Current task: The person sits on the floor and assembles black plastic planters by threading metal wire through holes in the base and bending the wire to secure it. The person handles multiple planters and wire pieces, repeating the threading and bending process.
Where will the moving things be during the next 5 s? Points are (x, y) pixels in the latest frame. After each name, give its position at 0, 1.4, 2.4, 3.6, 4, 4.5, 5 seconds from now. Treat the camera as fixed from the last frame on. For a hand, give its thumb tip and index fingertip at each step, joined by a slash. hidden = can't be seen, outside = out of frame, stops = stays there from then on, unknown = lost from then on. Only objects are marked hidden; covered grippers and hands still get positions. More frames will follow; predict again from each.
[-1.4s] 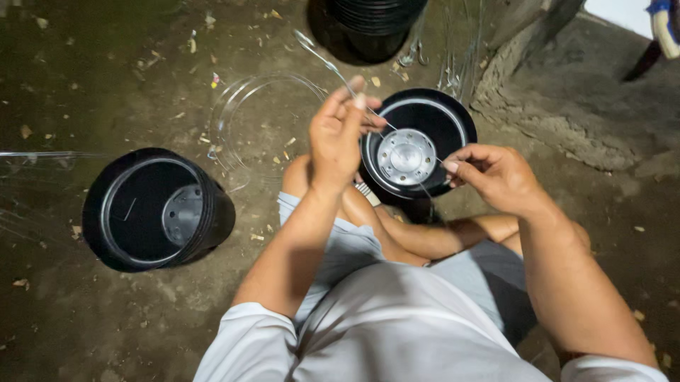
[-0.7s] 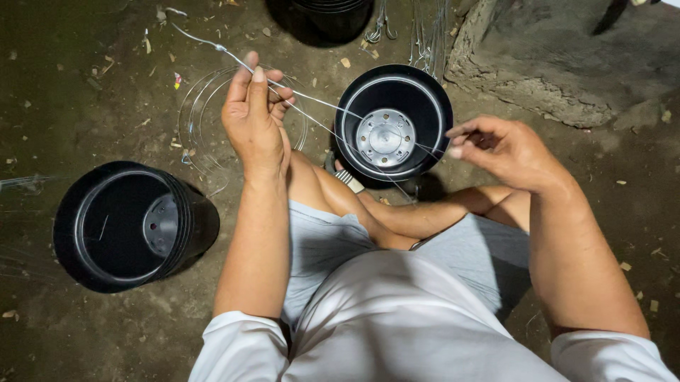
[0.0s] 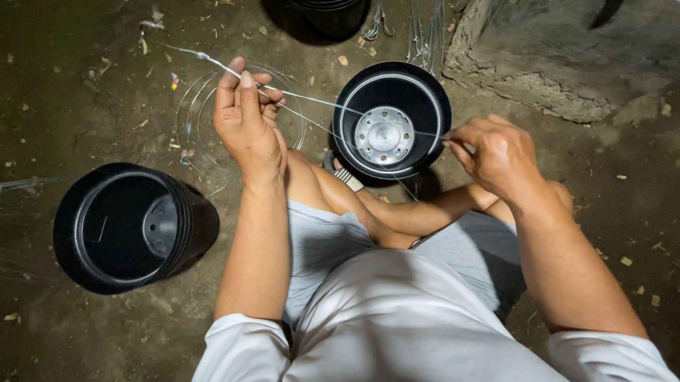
three-strand wire hanger with hook: (317, 106) (315, 106) (316, 108) (325, 109) (332, 126) (336, 129) (357, 131)
left hand: (247, 79)/(241, 59) (241, 99)/(237, 86) (239, 100)/(231, 87) (248, 102)/(243, 89) (266, 103)/(244, 77) (287, 108)/(256, 72) (348, 119)/(329, 82)
right hand: (446, 144)/(449, 136) (478, 140)/(470, 137) (517, 127)/(509, 124) (509, 145)/(507, 138) (503, 154)/(494, 142) (476, 167)/(466, 168) (416, 166)/(419, 159)

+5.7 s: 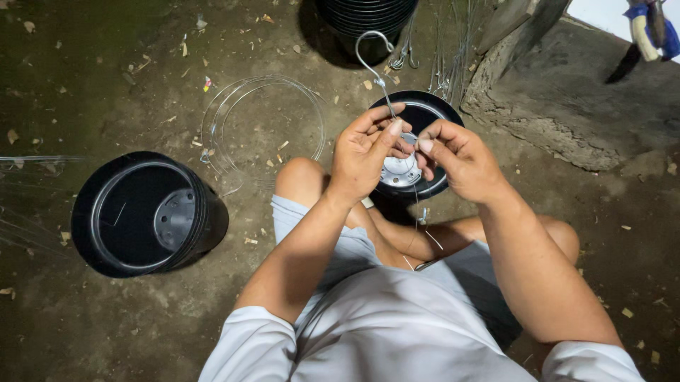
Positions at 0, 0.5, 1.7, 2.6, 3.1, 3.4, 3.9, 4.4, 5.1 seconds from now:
three-strand wire hanger with hook: (404, 143) (412, 131) (426, 120) (431, 126) (437, 109) (443, 103) (493, 86) (476, 105) (484, 106)
left hand: (396, 127)/(401, 107) (409, 129)/(415, 116) (422, 113)/(426, 96) (420, 110)/(431, 100) (436, 73)/(442, 62) (441, 71)/(446, 63) (471, 35)/(468, 44) (467, 52)/(473, 42) (478, 61)/(484, 52)
right hand: (424, 142)/(420, 148) (430, 139)/(428, 132) (435, 131)/(439, 124) (446, 107)/(442, 111) (482, 172)/(466, 154) (458, 232)/(448, 231) (555, 243)/(544, 242) (529, 242)/(522, 239) (531, 242)/(530, 234)

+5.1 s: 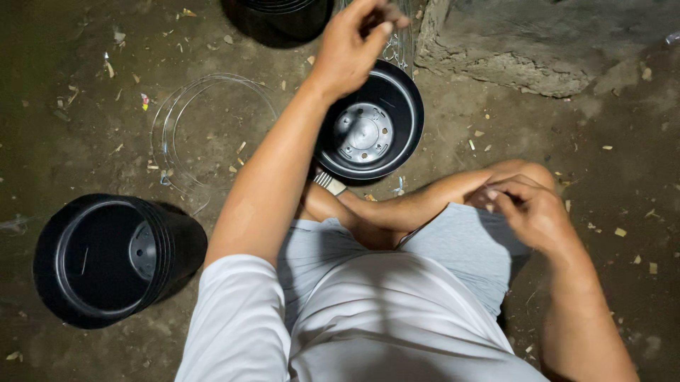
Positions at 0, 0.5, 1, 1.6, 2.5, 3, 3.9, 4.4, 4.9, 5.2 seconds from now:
black plastic planter: (367, 122) (367, 122) (367, 122) (353, 108) (365, 141) (365, 142) (370, 142) (373, 145) stops
three-strand wire hanger with hook: (412, 69) (362, 109) (343, 138) (314, 97) (329, 62) (334, 61) (307, 65) (313, 65) stops
left hand: (389, 23)/(393, 11) (331, 69)/(317, 45) (388, 177)/(381, 162) (380, 144)/(381, 139) (362, 140)/(360, 134) (365, 139)/(362, 136) (382, 132)/(377, 134) (378, 140)/(376, 140) (377, 151)/(376, 151) (376, 149)/(374, 146)
right hand: (494, 196)/(492, 188) (459, 208)/(461, 204) (464, 206)/(468, 208) (429, 170)/(431, 173) (393, 132)/(391, 134) (392, 136)/(389, 138) (387, 145)/(396, 136) (384, 153)/(391, 136) stops

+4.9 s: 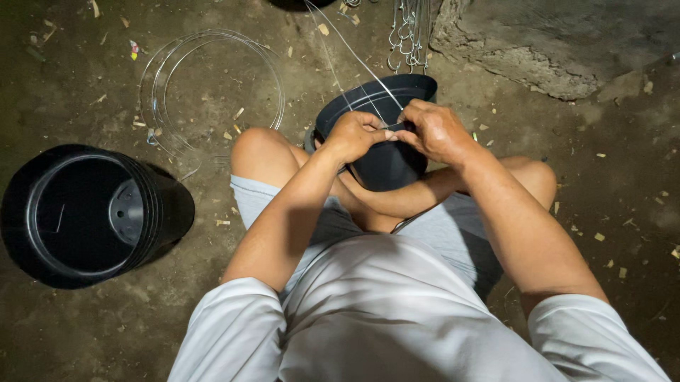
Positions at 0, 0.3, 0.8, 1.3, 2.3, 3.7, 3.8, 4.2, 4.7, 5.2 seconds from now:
black plastic planter: (381, 131) (381, 131) (380, 131) (380, 130) (380, 133) (378, 130) (377, 129) (381, 125) (380, 114) (399, 104)
three-strand wire hanger with hook: (336, 32) (338, 34) (334, 40) (309, 46) (379, 37) (375, 37) (376, 35) (385, 37) (381, 24) (396, 43)
left hand: (389, 133)/(386, 134) (388, 131)/(386, 128) (389, 132)/(380, 126) (391, 135)/(386, 128) (394, 116)/(390, 116) (393, 115)/(388, 114) (393, 116)/(390, 115) (362, 82)/(330, 63) (372, 84)/(376, 71) (376, 107)/(383, 90)
right hand: (398, 137)/(405, 121) (397, 137)/(403, 121) (395, 140)/(399, 122) (394, 121)/(397, 124) (395, 134)/(405, 131) (394, 138)/(394, 136) (395, 136)/(394, 136) (396, 132)/(398, 136) (400, 144)/(409, 136) (449, 128)/(458, 116)

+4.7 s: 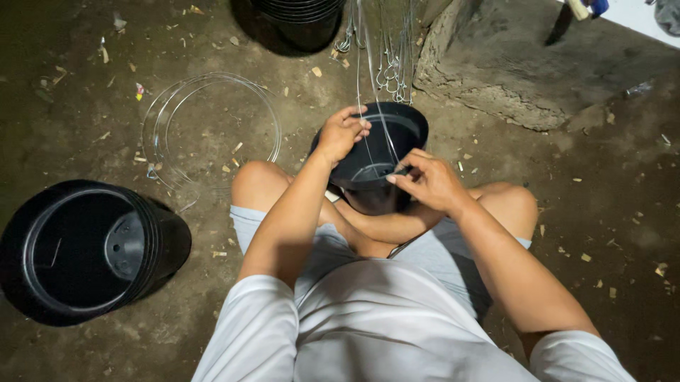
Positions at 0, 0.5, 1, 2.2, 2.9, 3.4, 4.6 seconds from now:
black plastic planter: (373, 152) (390, 142) (405, 152) (397, 146) (378, 165) (377, 165) (381, 171)
three-strand wire hanger with hook: (370, 69) (385, 89) (426, 116) (441, 112) (399, 102) (396, 103) (364, 95)
left hand: (363, 122)/(366, 109) (369, 146)/(375, 131) (410, 173)/(417, 156) (388, 185)/(388, 179) (378, 159)/(382, 152) (378, 161)/(380, 155) (400, 176)/(398, 176)
right hand: (393, 180)/(401, 172) (439, 161)/(447, 150) (404, 221)/(403, 202) (425, 210)/(426, 208) (401, 180)/(405, 182) (402, 180)/(406, 182) (402, 186)/(410, 166)

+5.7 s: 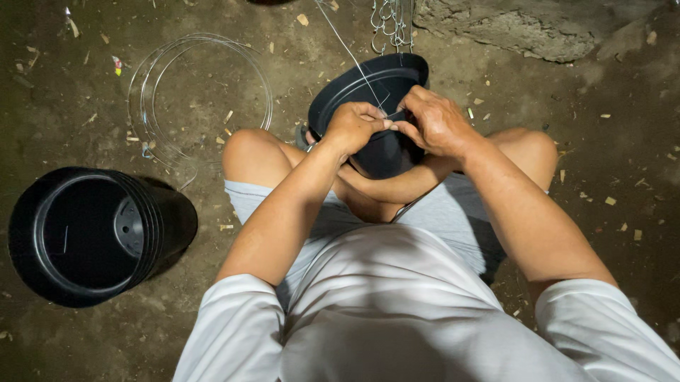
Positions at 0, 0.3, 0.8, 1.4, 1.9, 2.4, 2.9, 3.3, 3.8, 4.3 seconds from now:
three-strand wire hanger with hook: (336, 34) (334, 34) (315, 36) (309, 37) (342, 33) (333, 35) (339, 32) (328, 32) stops
left hand: (388, 122)/(387, 121) (387, 122)/(381, 114) (389, 122)/(383, 113) (389, 120)/(385, 110) (385, 101)/(383, 102) (387, 97)/(387, 101) (384, 97)/(383, 100) stops
right hand: (398, 128)/(405, 109) (398, 128)/(404, 110) (397, 129)/(401, 110) (389, 114)/(392, 112) (392, 115)/(395, 107) (392, 118)/(397, 114) (385, 109)/(398, 110) (382, 111)/(393, 108) (391, 125)/(386, 116) (388, 125)/(392, 125)

